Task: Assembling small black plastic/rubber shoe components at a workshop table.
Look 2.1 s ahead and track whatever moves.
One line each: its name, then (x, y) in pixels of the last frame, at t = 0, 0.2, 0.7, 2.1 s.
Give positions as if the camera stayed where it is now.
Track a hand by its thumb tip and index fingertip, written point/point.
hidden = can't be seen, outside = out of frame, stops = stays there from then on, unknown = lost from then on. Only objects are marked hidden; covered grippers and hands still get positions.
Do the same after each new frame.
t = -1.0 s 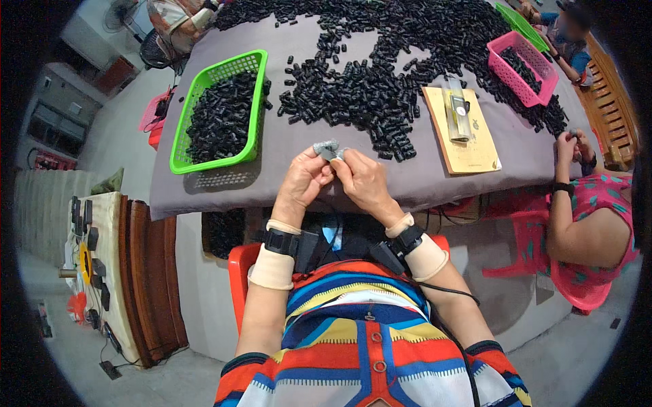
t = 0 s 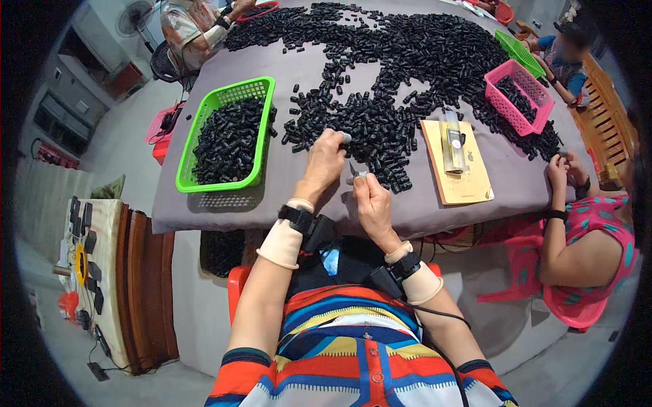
small metal trimming blade: (354, 170) (356, 170) (348, 171) (337, 185)
left hand: (342, 150)/(345, 138) (346, 154)/(350, 143) (340, 185)/(342, 175) (327, 180)/(333, 172)
right hand: (359, 177)/(359, 189) (360, 177)/(360, 189) (354, 177)/(359, 188) (342, 192)/(348, 195)

